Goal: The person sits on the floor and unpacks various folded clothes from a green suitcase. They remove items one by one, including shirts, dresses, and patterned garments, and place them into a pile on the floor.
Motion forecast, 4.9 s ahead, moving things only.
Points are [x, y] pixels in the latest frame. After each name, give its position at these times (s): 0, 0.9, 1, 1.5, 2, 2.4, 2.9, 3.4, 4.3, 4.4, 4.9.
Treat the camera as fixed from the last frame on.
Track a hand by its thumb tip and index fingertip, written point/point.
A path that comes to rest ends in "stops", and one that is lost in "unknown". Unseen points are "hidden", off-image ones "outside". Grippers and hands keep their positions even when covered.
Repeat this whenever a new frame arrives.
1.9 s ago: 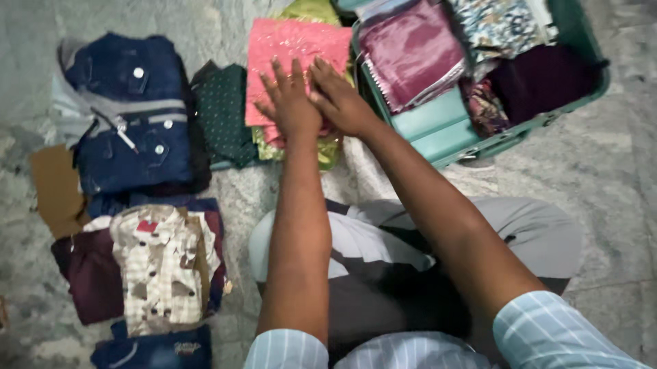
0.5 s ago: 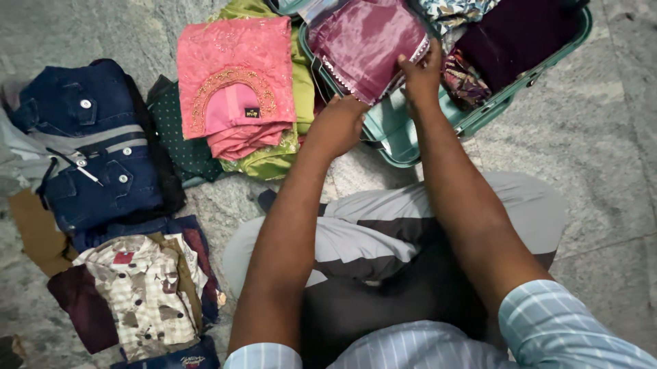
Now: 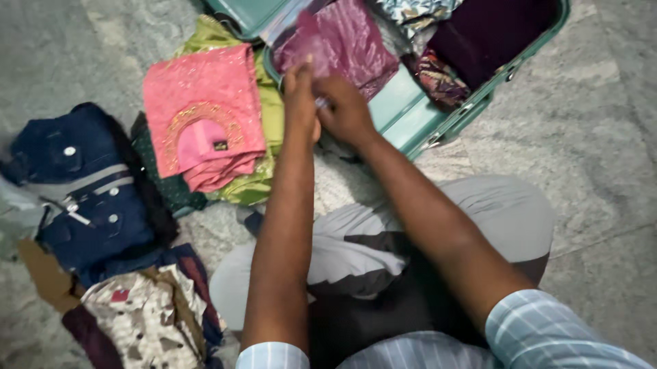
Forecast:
mauve satin garment: [339, 46] [328, 52] [324, 52] [345, 55] [341, 51] [341, 19] [330, 136] [333, 130] [330, 120] [330, 119] [307, 136]
left hand: [311, 69]/[308, 62] [289, 65]/[295, 55] [279, 59]/[284, 49] [295, 58]/[305, 48] [378, 93]/[359, 66] [397, 86]/[356, 29] [254, 126]/[256, 112] [327, 124]/[305, 99] [258, 120]/[238, 97] [253, 121]/[240, 103] [178, 164]/[160, 136]
right hand: [323, 104]/[319, 88] [348, 72]/[354, 63] [347, 75]/[350, 68] [397, 71]/[401, 66] [374, 70]/[364, 68] [405, 32]/[392, 26] [366, 114]/[372, 92] [344, 116]/[356, 95] [405, 73]/[414, 54] stops

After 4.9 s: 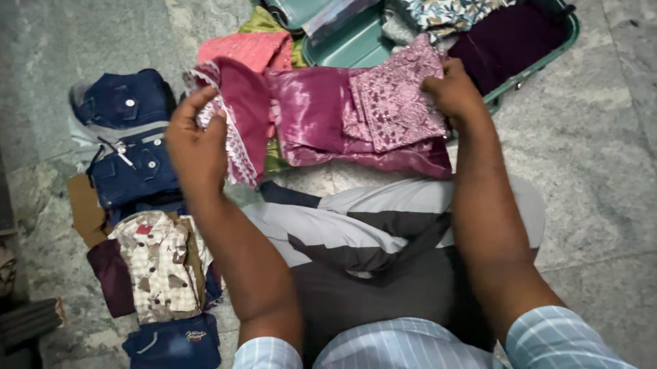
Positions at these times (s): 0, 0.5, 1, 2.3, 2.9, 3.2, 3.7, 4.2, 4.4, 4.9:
mauve satin garment: [328, 118] [349, 117] [353, 116] [353, 115] [374, 93] [368, 92] [262, 98] [142, 135] [137, 131] [191, 121]
left hand: [224, 112]/[216, 88] [402, 84]/[401, 70] [429, 95]/[409, 53] [307, 122]/[271, 121] [414, 144]/[396, 98] [406, 128]/[386, 100] [238, 126]/[272, 108] [136, 168]/[141, 167] [142, 166]/[138, 159] [227, 158]/[229, 159]
right hand: [425, 83]/[434, 69] [420, 87]/[431, 76] [426, 66]/[429, 76] [413, 89]/[425, 69] [415, 76]/[415, 70] [394, 86]/[407, 57] [310, 138]/[310, 118] [176, 186]/[159, 186] [173, 166]/[161, 164] [223, 156]/[210, 142]

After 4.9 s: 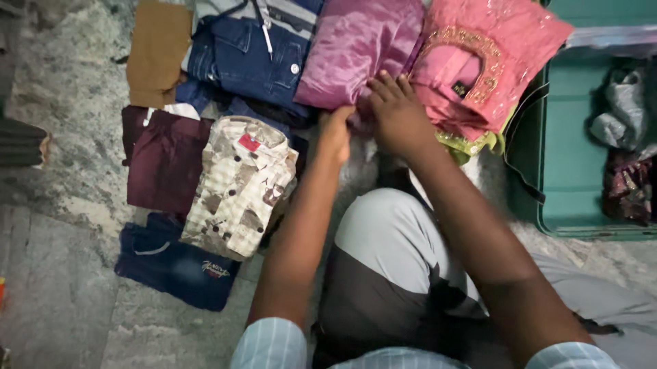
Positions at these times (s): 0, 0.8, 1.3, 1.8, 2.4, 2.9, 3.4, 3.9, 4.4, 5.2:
mauve satin garment: [359, 49] [362, 52] [359, 86] stops
green suitcase: [601, 128] [601, 128] [600, 159] [581, 162] [594, 179] [608, 186] stops
plain dark purple garment: outside outside outside outside outside [597, 222] [652, 229] [653, 196] [594, 169] [502, 156]
multicolour floral scarf: [628, 187] [628, 187] [628, 187] [628, 187] [628, 187] [628, 187] [628, 187] [628, 187] [628, 187] [590, 224]
left hand: [343, 107]/[340, 108] [392, 95]/[383, 53] [533, 218]/[548, 200] [519, 184]/[531, 172] [538, 196]/[531, 186] [539, 197]/[529, 189] [544, 182]/[531, 181] [546, 205]/[557, 206] [514, 142]/[543, 142] [512, 153]/[506, 149]
right hand: [373, 118]/[369, 92] [417, 172]/[409, 144] [522, 250]/[523, 240] [477, 214]/[477, 212] [514, 226]/[502, 216] [594, 217]/[626, 208] outside outside outside [583, 220]/[603, 216]

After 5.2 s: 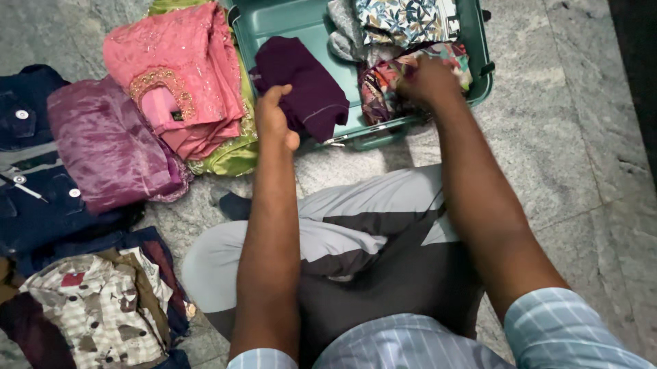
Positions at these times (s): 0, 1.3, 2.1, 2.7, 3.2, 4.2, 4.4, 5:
multicolour floral scarf: [411, 82] [301, 97] [302, 101] [301, 86] [319, 96] [312, 159] [310, 144] [294, 138]
purple garment with gold trim: hidden [412, 80] [412, 80] [425, 78] [466, 32] [320, 89] [303, 72] [274, 75]
purple floral dress: hidden hidden hidden [379, 102] [379, 102] [379, 102] [412, 87] [367, 93]
left hand: [284, 87]/[287, 84] [285, 98]/[305, 92] [300, 90]/[303, 75] [277, 106]/[280, 85] [293, 114]/[299, 90] [302, 97]/[313, 89] [278, 88]/[290, 79] [252, 85]/[264, 73]
right hand: [390, 89]/[408, 70] [352, 129]/[327, 101] [316, 101]/[325, 42] [411, 65]/[418, 66] [487, 21]/[474, 20] [336, 80]/[336, 33] [386, 87]/[393, 70] [363, 97]/[367, 73]

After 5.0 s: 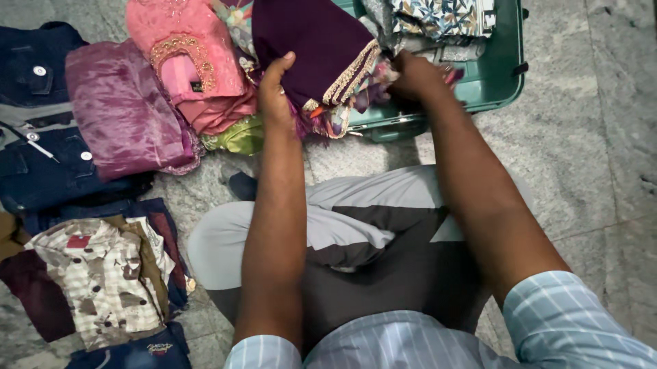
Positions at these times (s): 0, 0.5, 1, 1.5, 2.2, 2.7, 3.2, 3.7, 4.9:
multicolour floral scarf: [323, 118] [297, 113] [296, 113] [294, 111] [237, 113] [92, 226] [113, 183] [213, 113] hidden
purple garment with gold trim: [313, 49] [270, 47] [269, 48] [264, 49] [144, 73] outside outside [169, 31] [173, 51]
purple floral dress: [400, 80] [351, 81] [346, 79] [363, 72] [334, 75] [127, 126] [199, 46] outside [165, 47]
left hand: [287, 58]/[299, 47] [236, 47]/[251, 32] [234, 50]/[250, 36] [232, 47]/[250, 31] [110, 88]/[136, 48] outside outside [134, 54]/[148, 51] [145, 44]/[161, 45]
right hand: [389, 86]/[396, 61] [355, 98]/[360, 52] [345, 102]/[348, 65] [396, 40]/[393, 18] [389, 56]/outside [260, 8]/outside [283, 11]/outside [284, 21]/outside [193, 32]/outside

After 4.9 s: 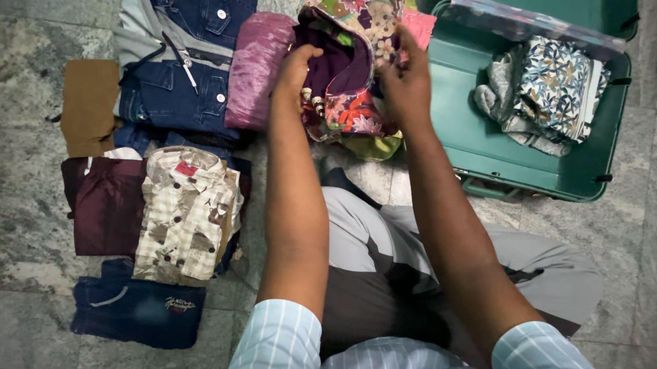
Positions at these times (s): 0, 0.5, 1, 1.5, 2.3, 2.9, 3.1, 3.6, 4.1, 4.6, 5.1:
purple garment with gold trim: [334, 67] [331, 74] [264, 64] [268, 66] [279, 72] stops
purple floral dress: [359, 67] [351, 66] [277, 72] [293, 54] [304, 82] stops
white and blue leaf-print garment: [560, 87] [560, 87] [560, 87] [560, 87] [560, 87] [526, 126] [538, 124] [446, 132] [402, 133] [398, 117] [398, 119]
left hand: [315, 50]/[322, 56] [351, 47]/[350, 50] [256, 31]/[250, 37] [286, 45]/[269, 13] [501, 119]/[489, 123] [473, 135]/[466, 143] [470, 138]/[465, 146] [405, 124]/[420, 128] [400, 120]/[416, 119] [391, 111]/[408, 109] [389, 111]/[407, 107]
right hand: [378, 67]/[401, 25] [355, 73]/[383, 20] [288, 61]/[298, 34] [275, 76]/[282, 33] [492, 158]/[538, 132] [501, 146]/[515, 132] [528, 144]/[537, 134] [463, 164]/[461, 150] [491, 157]/[519, 129] [503, 158]/[513, 155] [478, 196]/[491, 177]

